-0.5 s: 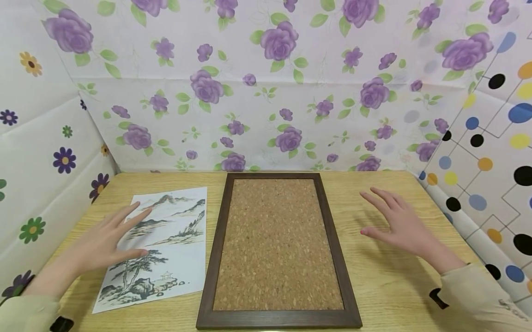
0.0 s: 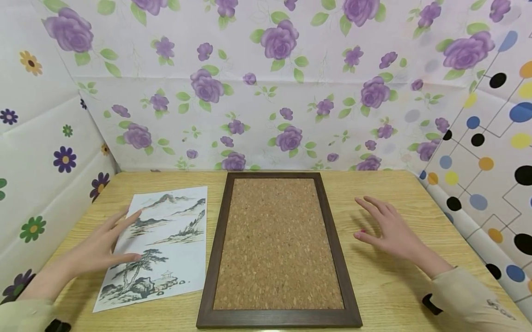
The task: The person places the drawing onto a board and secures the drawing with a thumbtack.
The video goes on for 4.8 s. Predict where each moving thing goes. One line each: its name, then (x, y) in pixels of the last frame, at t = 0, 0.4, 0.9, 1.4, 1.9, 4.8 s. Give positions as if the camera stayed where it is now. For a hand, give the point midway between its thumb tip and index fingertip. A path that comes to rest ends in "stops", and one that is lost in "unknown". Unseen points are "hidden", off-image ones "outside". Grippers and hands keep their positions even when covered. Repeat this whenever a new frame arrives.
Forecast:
left hand: (142, 230) (139, 234) (131, 236) (131, 238) (127, 238) unknown
right hand: (350, 215) (348, 216) (347, 218) (346, 220) (347, 223) (355, 229)

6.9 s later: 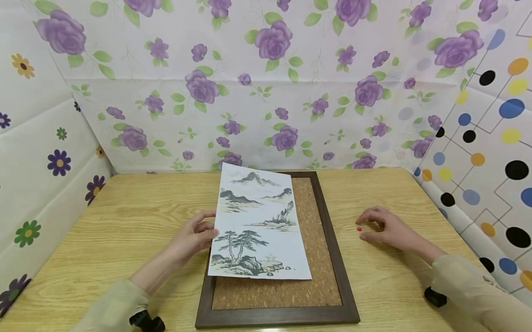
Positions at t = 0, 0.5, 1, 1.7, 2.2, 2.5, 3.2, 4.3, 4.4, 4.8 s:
ink landscape drawing on white paper: (259, 219) (264, 227) (267, 230) (270, 231) stops
pink thumbtack: (359, 229) (359, 229) (359, 229) (359, 228) (359, 228) (358, 228) (336, 200) (280, 175) (276, 175) (272, 177)
left hand: (218, 221) (222, 223) (224, 222) (228, 224) stops
right hand: (353, 228) (353, 227) (354, 227) (354, 227) (354, 227) (354, 226) (331, 198) (277, 177) (274, 176) (268, 177)

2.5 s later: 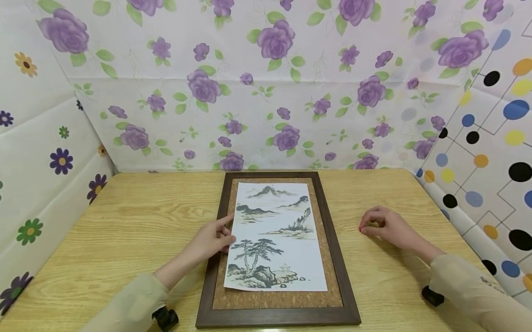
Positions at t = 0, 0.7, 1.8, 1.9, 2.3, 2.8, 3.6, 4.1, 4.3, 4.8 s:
pink thumbtack: (360, 229) (338, 200) (281, 175) (278, 175) (273, 177) (274, 182) stops
right hand: (355, 227) (333, 198) (278, 177) (275, 176) (270, 176) (271, 183) stops

